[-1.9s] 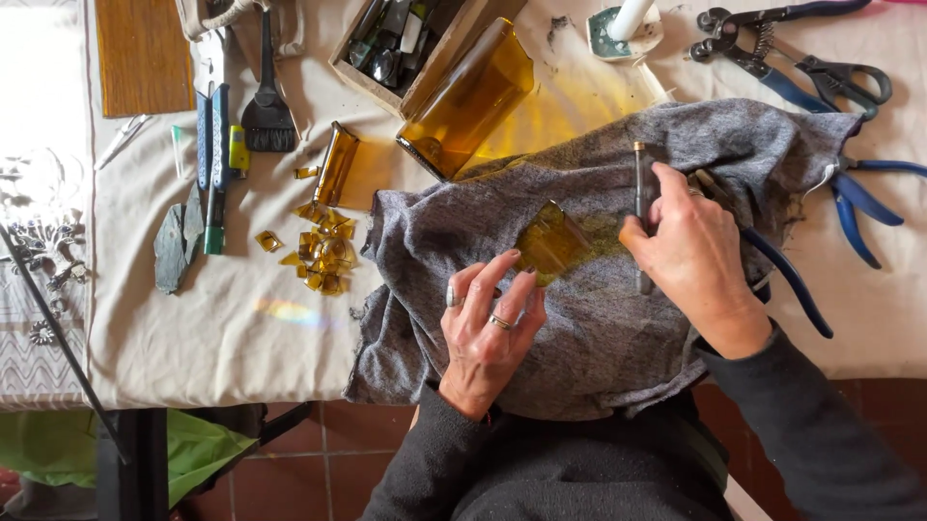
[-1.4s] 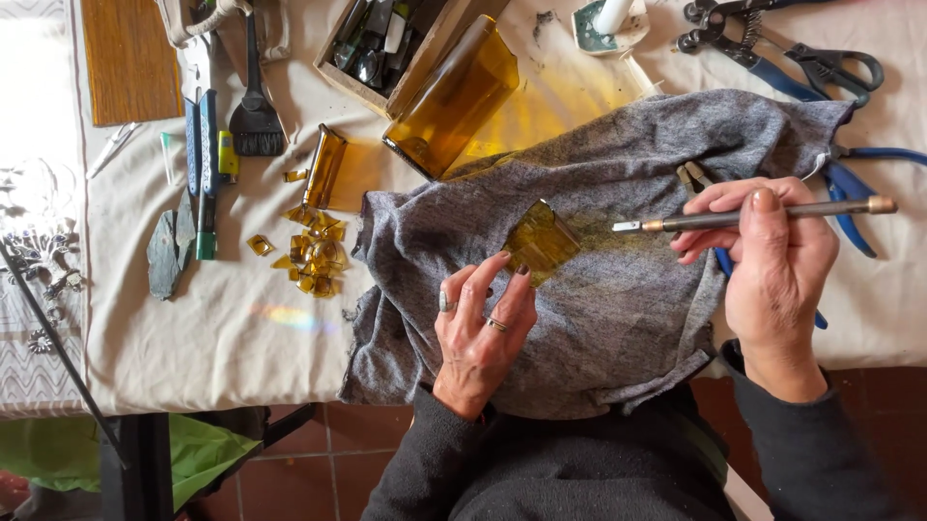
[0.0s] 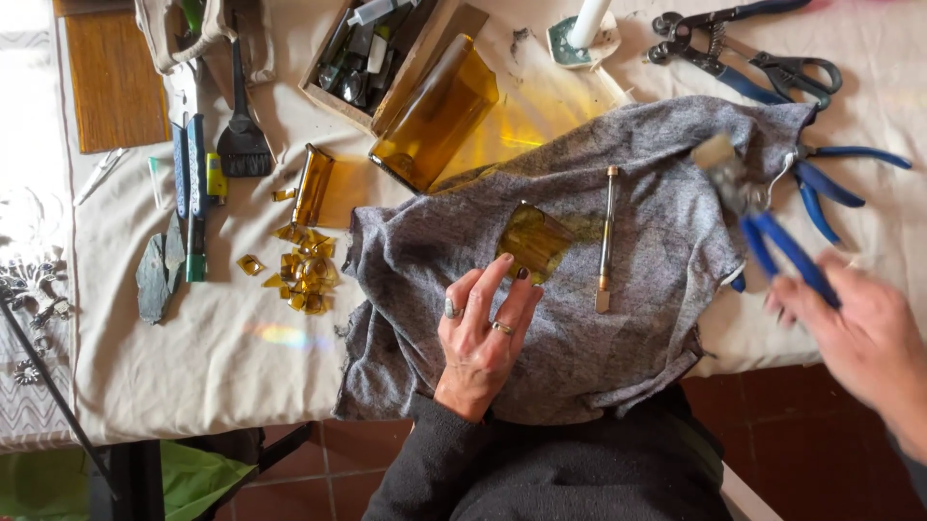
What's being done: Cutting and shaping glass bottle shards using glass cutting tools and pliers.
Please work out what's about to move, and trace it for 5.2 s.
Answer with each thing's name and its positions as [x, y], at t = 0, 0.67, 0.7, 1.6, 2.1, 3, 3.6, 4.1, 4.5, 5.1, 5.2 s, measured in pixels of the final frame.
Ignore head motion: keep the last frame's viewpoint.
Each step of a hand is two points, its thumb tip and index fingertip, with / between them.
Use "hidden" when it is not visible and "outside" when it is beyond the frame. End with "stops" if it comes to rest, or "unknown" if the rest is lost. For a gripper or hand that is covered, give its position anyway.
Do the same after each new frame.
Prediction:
blue-handled pliers with taped jaws: [758, 220] [626, 323] [624, 320] [604, 308] [602, 306] [739, 207] [728, 210] stops
pen-style glass cutter with brass ends: [607, 239] [607, 239] [607, 239] [607, 239] [607, 239] [607, 239] [611, 231] [589, 312] [576, 308] stops
right hand: [784, 293]/[777, 295] [658, 388]/[630, 376] [657, 387]/[627, 374] [635, 368]/[631, 375] [631, 368]/[626, 364] [739, 267]/[771, 275] [617, 272]/[633, 226] [631, 348]/[594, 354] [611, 328]/[571, 334] [610, 332]/[574, 341] [611, 333]/[575, 341]

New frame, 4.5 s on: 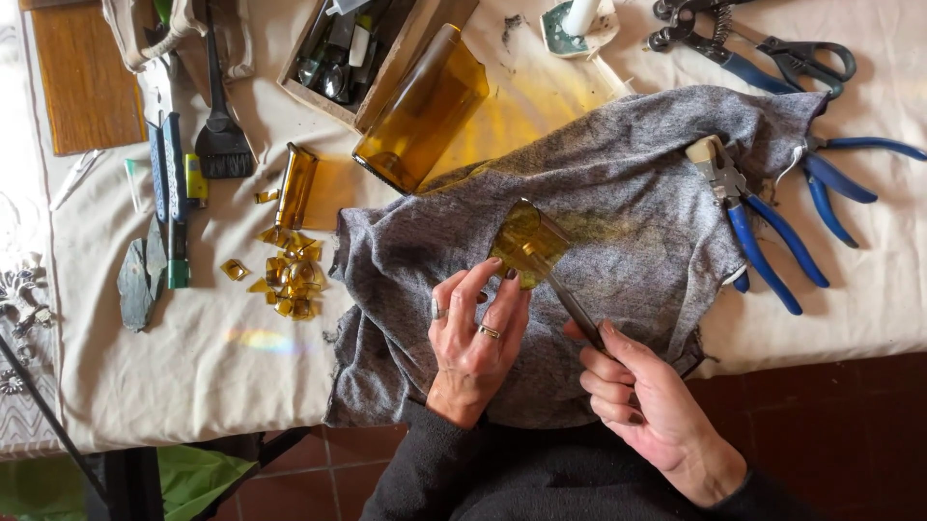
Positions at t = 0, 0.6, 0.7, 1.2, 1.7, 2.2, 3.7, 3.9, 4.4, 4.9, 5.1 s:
pen-style glass cutter with brass ends: [575, 310] [575, 313] [576, 312] [578, 319] [571, 327] [578, 326] [590, 327] [589, 324] [619, 343] [674, 268] [631, 257]
left hand: [525, 289]/[516, 272] [527, 289]/[518, 271] [526, 289]/[517, 271] [525, 292]/[516, 275] [518, 289]/[503, 276] [522, 292]/[512, 275] [522, 294]/[518, 276] [522, 295]/[518, 278] [497, 285]/[487, 268] [496, 287]/[484, 269] [512, 289]/[499, 273]
right hand: [613, 327]/[571, 334] [611, 332]/[574, 341] [612, 332]/[574, 341] [616, 337]/[578, 344] [608, 344]/[567, 339] [623, 342]/[578, 321] [627, 339]/[576, 320] [631, 342]/[581, 325] [658, 359]/[614, 340] [680, 314]/[686, 289] [653, 289]/[669, 260]

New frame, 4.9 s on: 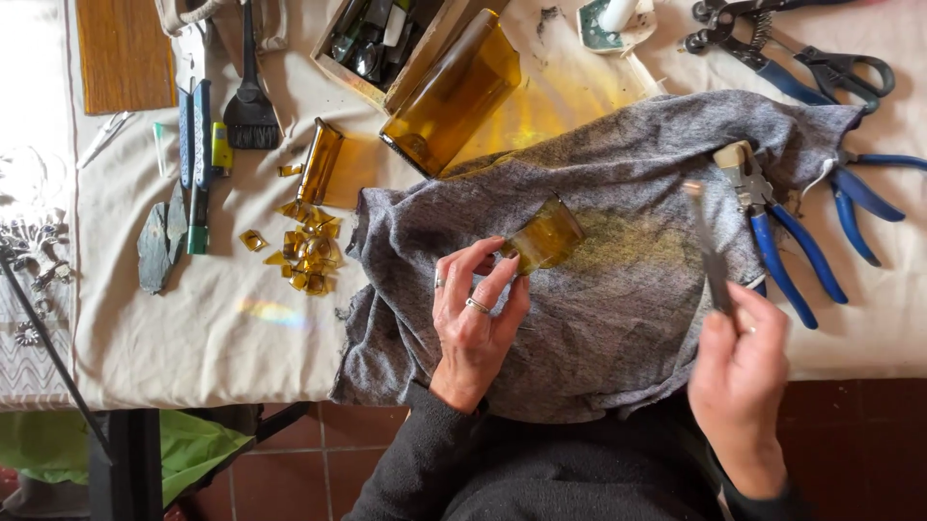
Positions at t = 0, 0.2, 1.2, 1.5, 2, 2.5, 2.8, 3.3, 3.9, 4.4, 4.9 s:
blue-handled pliers with taped jaws: [762, 214] [762, 214] [689, 338] [630, 344] [614, 331] [613, 325] [616, 319] [619, 305] [620, 306] [620, 307] [614, 302]
pen-style glass cutter with brass ends: [714, 268] [669, 255] [656, 240] stops
left hand: [523, 276]/[514, 256] [538, 279]/[529, 261] [545, 282]/[537, 258] stops
right hand: [707, 318]/[715, 293] [681, 290]/[700, 262] [728, 423]/[714, 452] [654, 425]/[624, 405] [639, 411]/[616, 387] [635, 403]/[616, 377] [641, 397]/[623, 371] [633, 350]/[666, 372] [631, 380]/[660, 367] [633, 381]/[661, 370] [653, 377]/[626, 337]

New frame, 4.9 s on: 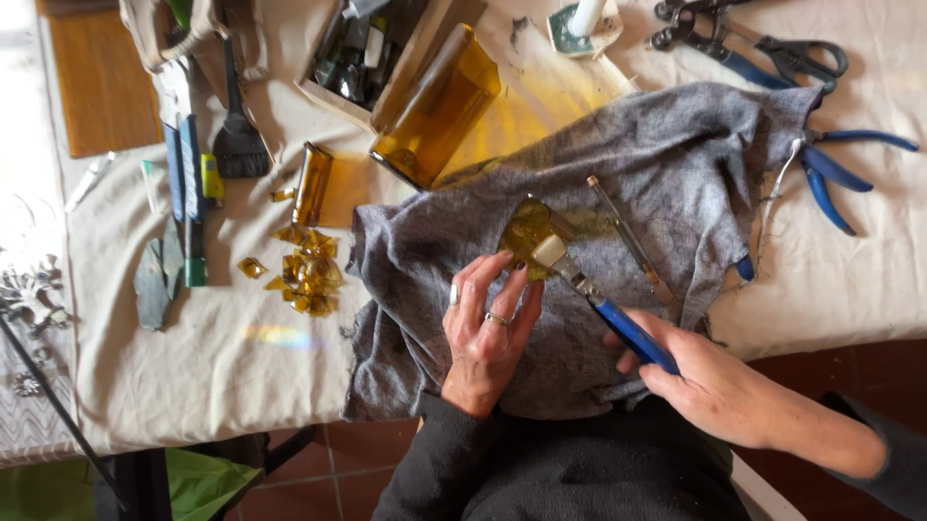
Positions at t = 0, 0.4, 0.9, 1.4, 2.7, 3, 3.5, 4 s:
curved amber glass piece: [536, 236] [506, 222] [487, 222] [497, 223] [508, 236] [510, 234] [483, 219] [483, 226]
blue-handled pliers with taped jaws: [600, 302] [640, 299] [694, 248] [743, 181] [745, 194] stops
left hand: [536, 287]/[523, 271] [517, 271]/[503, 257] [482, 301]/[501, 283] [478, 265]/[454, 247] [500, 274]/[490, 255] [495, 271]/[484, 255] [484, 260]/[472, 241] [486, 275]/[476, 258]
right hand: [645, 373]/[616, 336] [707, 376]/[658, 315] [770, 261]/[727, 218] [787, 219]/[788, 171] [530, 243]/[522, 221] [539, 224]/[533, 206] [623, 250]/[621, 228] [648, 245]/[639, 219]

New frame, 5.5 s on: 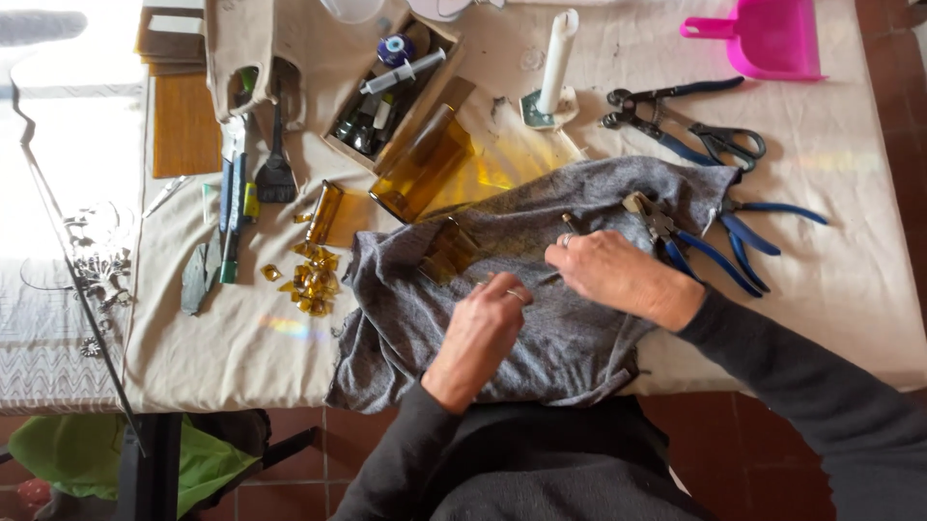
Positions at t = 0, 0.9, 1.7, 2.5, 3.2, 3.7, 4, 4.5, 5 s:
curved amber glass piece: [450, 250] [450, 250] [450, 250] [450, 250] [450, 250] [450, 250] [450, 250] [461, 235] [459, 228]
right hand: [573, 270]/[572, 271] [566, 289]/[571, 284] [556, 290]/[561, 280] [689, 29]/[690, 26] outside [637, 237]/[638, 235] [548, 270]/[554, 255] [633, 107]/[634, 116] unknown

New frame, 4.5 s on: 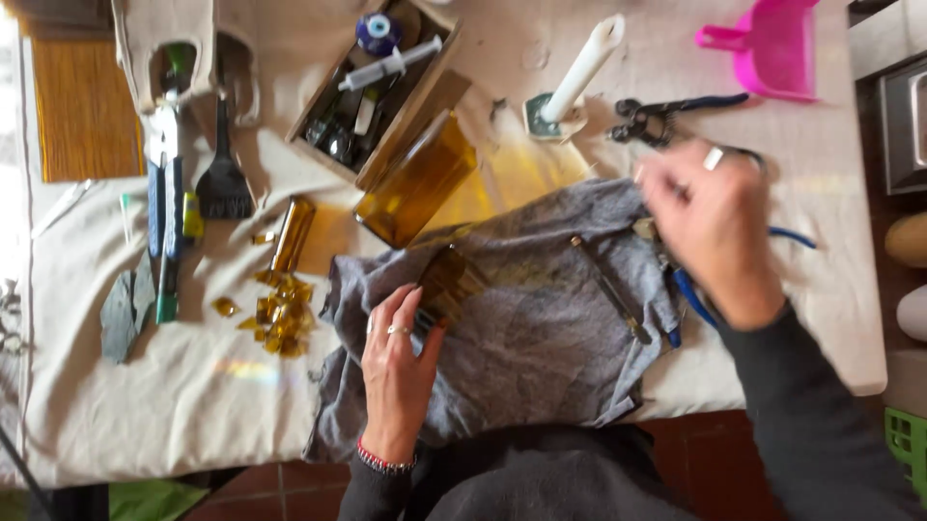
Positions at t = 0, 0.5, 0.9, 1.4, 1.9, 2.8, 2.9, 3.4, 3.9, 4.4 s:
curved amber glass piece: [448, 285] [444, 276] [481, 284] [497, 282] [503, 282] [504, 301] [504, 296] [503, 296] [518, 314] [507, 312]
pen-style glass cutter with brass ends: [610, 289] [610, 289] [610, 289] [648, 317] [675, 382] [659, 409] [642, 402] [552, 365] [650, 406] [621, 468]
left hand: [438, 327]/[415, 286] [430, 316]/[408, 282] [469, 318]/[452, 283] [481, 318]/[463, 284] [487, 320]/[467, 282] [489, 336]/[472, 304] [488, 334]/[471, 303] [484, 332]/[468, 303] [531, 367]/[504, 336] [487, 351]/[497, 268]

